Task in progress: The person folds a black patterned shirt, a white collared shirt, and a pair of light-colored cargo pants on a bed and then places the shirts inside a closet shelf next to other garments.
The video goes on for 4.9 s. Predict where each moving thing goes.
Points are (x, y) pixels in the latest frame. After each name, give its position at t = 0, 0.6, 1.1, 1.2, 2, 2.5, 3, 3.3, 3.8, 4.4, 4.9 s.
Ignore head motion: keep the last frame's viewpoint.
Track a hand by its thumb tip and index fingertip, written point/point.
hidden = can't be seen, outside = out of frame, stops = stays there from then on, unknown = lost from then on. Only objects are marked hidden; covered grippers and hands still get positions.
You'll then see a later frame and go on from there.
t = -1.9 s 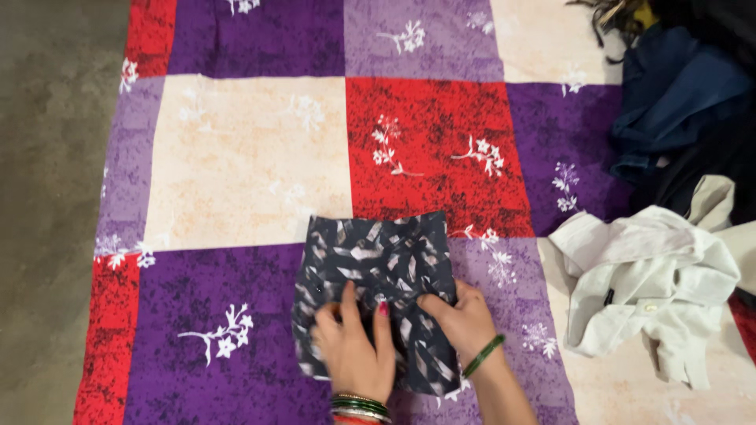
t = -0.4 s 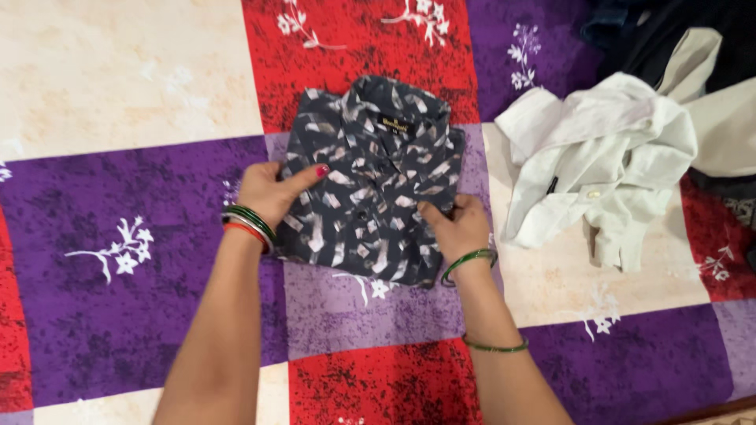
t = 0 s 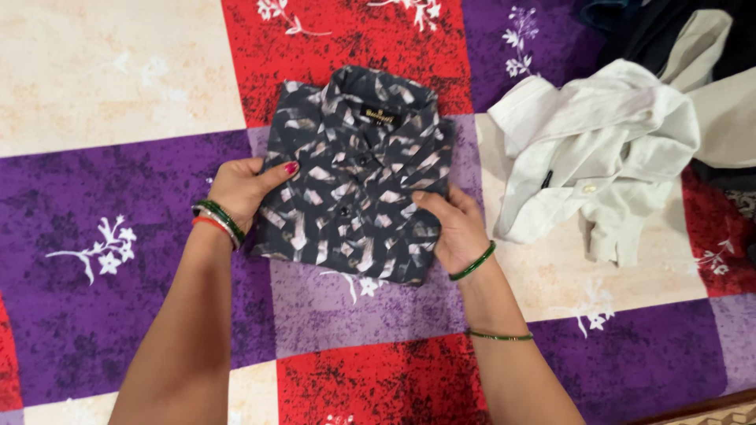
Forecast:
black patterned shirt: (354, 179) (374, 260) hidden hidden hidden hidden hidden hidden hidden outside outside
left hand: (292, 168)/(295, 171) (290, 199)/(295, 190) (373, 388)/(402, 338) outside/(472, 389) outside outside outside outside outside outside outside
right hand: (418, 197)/(416, 189) (411, 213)/(411, 204) outside/(578, 388) outside outside outside outside outside outside outside outside

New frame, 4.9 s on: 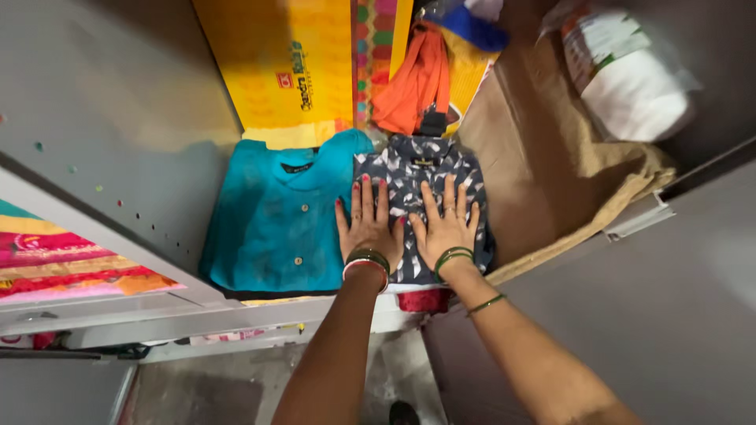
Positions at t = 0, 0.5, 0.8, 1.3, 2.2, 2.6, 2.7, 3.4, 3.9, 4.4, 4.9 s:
left hand: (401, 221)/(380, 183) (394, 201)/(368, 160) (402, 242)/(362, 187) (387, 227)/(340, 172) (53, 412)/outside outside outside outside outside outside outside
right hand: (413, 218)/(426, 182) (422, 210)/(443, 170) (429, 219)/(454, 182) (423, 209)/(461, 178) (70, 381)/(75, 308) outside outside outside outside outside outside

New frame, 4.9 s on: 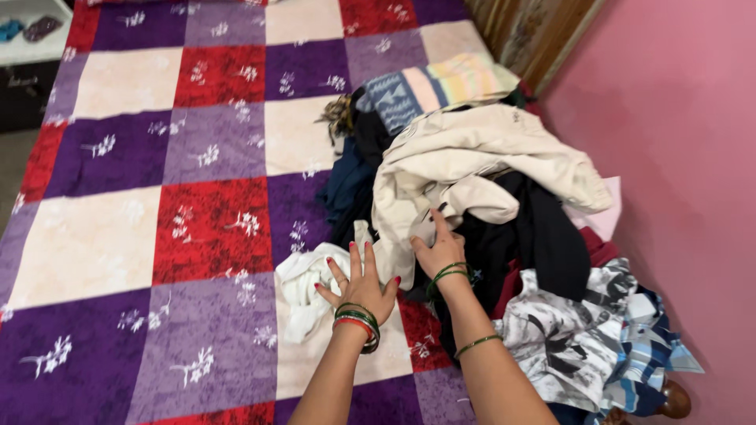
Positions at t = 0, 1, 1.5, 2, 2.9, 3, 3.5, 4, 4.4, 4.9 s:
white collared shirt: (313, 287) (319, 288) (295, 307) (258, 349) (183, 379) (182, 371) (211, 353) (212, 279) (41, 177) (189, 261)
left hand: (397, 284)/(365, 244) (307, 276)/(303, 268) (301, 355)/(302, 360) (236, 337)/(249, 334) (159, 354)/(175, 324) (143, 342)/(159, 327) (127, 335)/(133, 330) (110, 231)/(113, 224) outside (104, 377)/(119, 360)
right hand: (413, 242)/(434, 212) (350, 310)/(367, 293) (313, 312)/(306, 314) (293, 360)/(295, 328) (247, 341)/(250, 319) (266, 339)/(265, 315) (330, 306)/(320, 289) (312, 209)/(321, 202) (267, 173)/(261, 159) (313, 309)/(311, 302)

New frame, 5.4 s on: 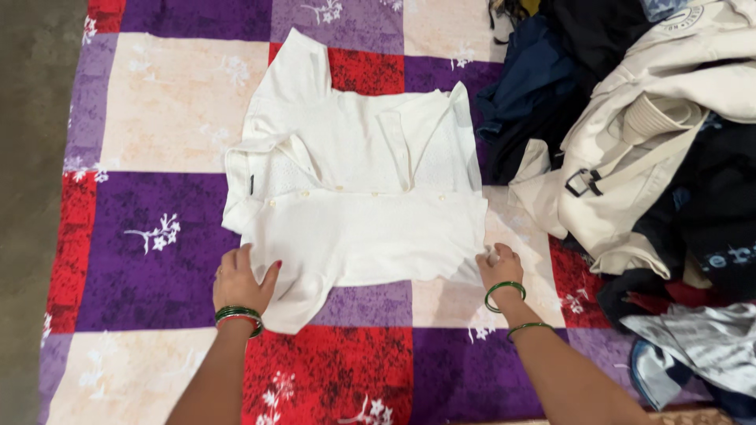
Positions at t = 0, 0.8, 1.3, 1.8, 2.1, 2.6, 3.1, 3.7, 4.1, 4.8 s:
white collared shirt: (357, 189) (365, 200) (363, 188) (368, 193) (378, 292) (368, 263) (359, 224) stops
left hand: (279, 267)/(247, 247) (278, 249)/(266, 259) (258, 237)/(260, 240) (196, 256)/(182, 227) (88, 377)/(62, 337) (224, 206)/(214, 199) (250, 147)/(211, 136) (331, 155)/(305, 130) (333, 160)/(309, 135) (352, 288)/(335, 234)
right hand: (480, 257)/(498, 246) (475, 241)/(475, 240) (492, 225)/(498, 220) (585, 221)/(572, 208) (658, 270)/(655, 253) (502, 190)/(505, 187) (466, 150)/(479, 146) (414, 146)/(434, 125) (405, 155)/(432, 131) (365, 277)/(372, 229)

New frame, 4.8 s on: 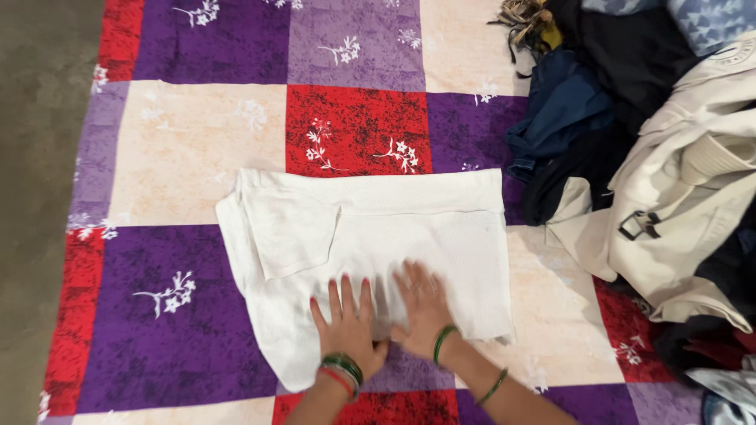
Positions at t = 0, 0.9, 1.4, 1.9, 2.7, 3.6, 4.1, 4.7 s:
white collared shirt: (366, 260) (370, 247) (370, 235) (370, 236) (372, 228) (367, 234) (374, 228) (377, 247)
left hand: (382, 345)/(360, 283) (294, 306)/(294, 295) (303, 208)/(281, 172) (302, 214)/(274, 175) (296, 211)/(293, 192) (291, 225)/(291, 200) (266, 236)/(286, 215) (267, 391)/(295, 366)
right hand: (394, 329)/(400, 273) (463, 311)/(458, 301) (462, 226)/(460, 210) (455, 235)/(457, 220) (459, 267)/(465, 276) (495, 265)/(512, 241) (524, 252)/(520, 231) (536, 316)/(535, 308)

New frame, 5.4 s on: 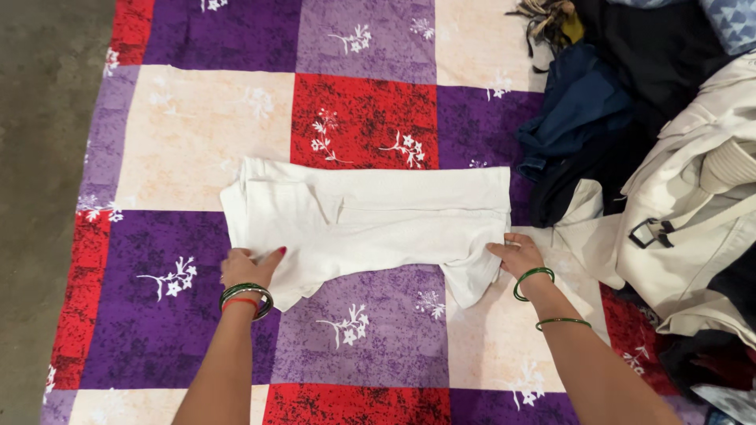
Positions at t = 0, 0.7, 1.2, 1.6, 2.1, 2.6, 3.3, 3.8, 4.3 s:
white collared shirt: (369, 224) (359, 216) (364, 227) (364, 232) (364, 230) (363, 227) (360, 216) (358, 212) (337, 215)
left hand: (284, 254)/(245, 254) (296, 290)/(283, 265) (280, 289)/(290, 271) (335, 272)/(310, 238) (346, 271)/(315, 236) (346, 268)/(315, 233) (375, 214)/(354, 181) (376, 212)/(356, 178) (401, 205)/(401, 194)
right hand: (489, 245)/(505, 237) (479, 269)/(486, 243) (520, 269)/(507, 257) (506, 253)/(526, 247) (516, 263)/(528, 257) (513, 234)/(528, 233) (485, 202)/(519, 191) (487, 183)/(502, 196) (434, 174)/(449, 180)

